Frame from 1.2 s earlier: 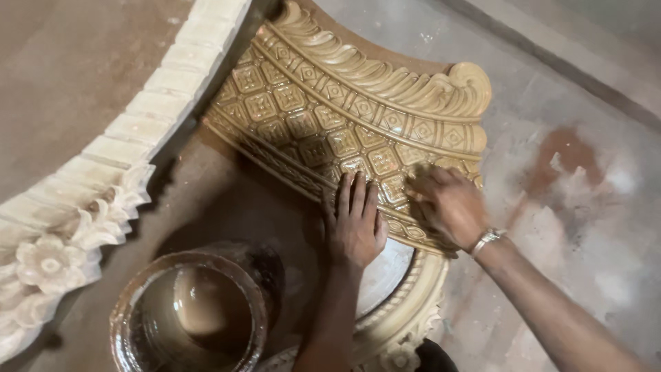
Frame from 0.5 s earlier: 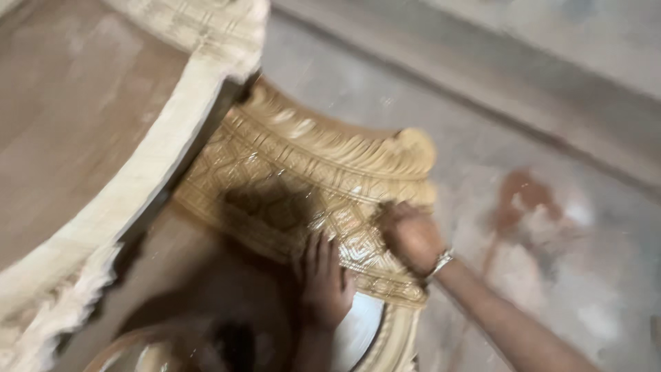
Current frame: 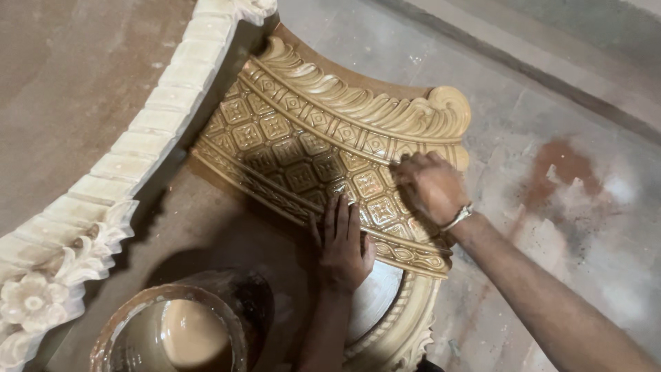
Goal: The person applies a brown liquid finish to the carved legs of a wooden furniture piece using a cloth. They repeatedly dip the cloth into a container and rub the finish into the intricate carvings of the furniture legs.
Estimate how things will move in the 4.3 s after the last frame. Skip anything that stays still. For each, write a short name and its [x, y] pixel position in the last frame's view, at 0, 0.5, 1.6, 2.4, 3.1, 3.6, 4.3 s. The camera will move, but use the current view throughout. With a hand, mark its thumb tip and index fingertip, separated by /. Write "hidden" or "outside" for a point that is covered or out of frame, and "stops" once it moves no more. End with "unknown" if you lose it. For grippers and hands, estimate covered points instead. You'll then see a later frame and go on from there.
finish-soaked tan cloth: [401, 170] [403, 172] [433, 216] [434, 236] [404, 224] [427, 222] [430, 229]
right hand: [408, 190]/[400, 182] [395, 176]/[399, 169] [427, 231]/[415, 215] [417, 242]/[416, 228] [398, 232]/[401, 222] [428, 219]/[427, 218] [438, 247]/[427, 235]

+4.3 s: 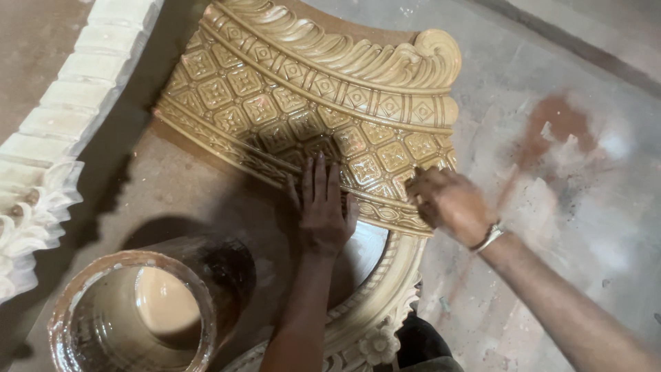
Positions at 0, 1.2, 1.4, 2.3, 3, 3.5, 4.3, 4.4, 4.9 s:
finish-soaked tan cloth: [417, 186] [430, 195] [414, 145] [391, 159] [411, 126] [454, 163] [161, 243] [143, 251] [127, 273]
left hand: [350, 193]/[333, 162] [349, 194]/[333, 161] [349, 194]/[332, 161] [350, 194]/[333, 162] [350, 194]/[333, 161] [352, 205]/[331, 170] [284, 346]/[255, 307] outside/[231, 330] outside/[203, 345]
right hand: [425, 204]/[414, 192] [429, 204]/[423, 184] [423, 155]/[423, 136] [406, 158]/[403, 138] [407, 136]/[404, 126] [478, 150]/[451, 147] [157, 272]/[162, 242] [142, 281]/[170, 244] [102, 296]/[153, 273]

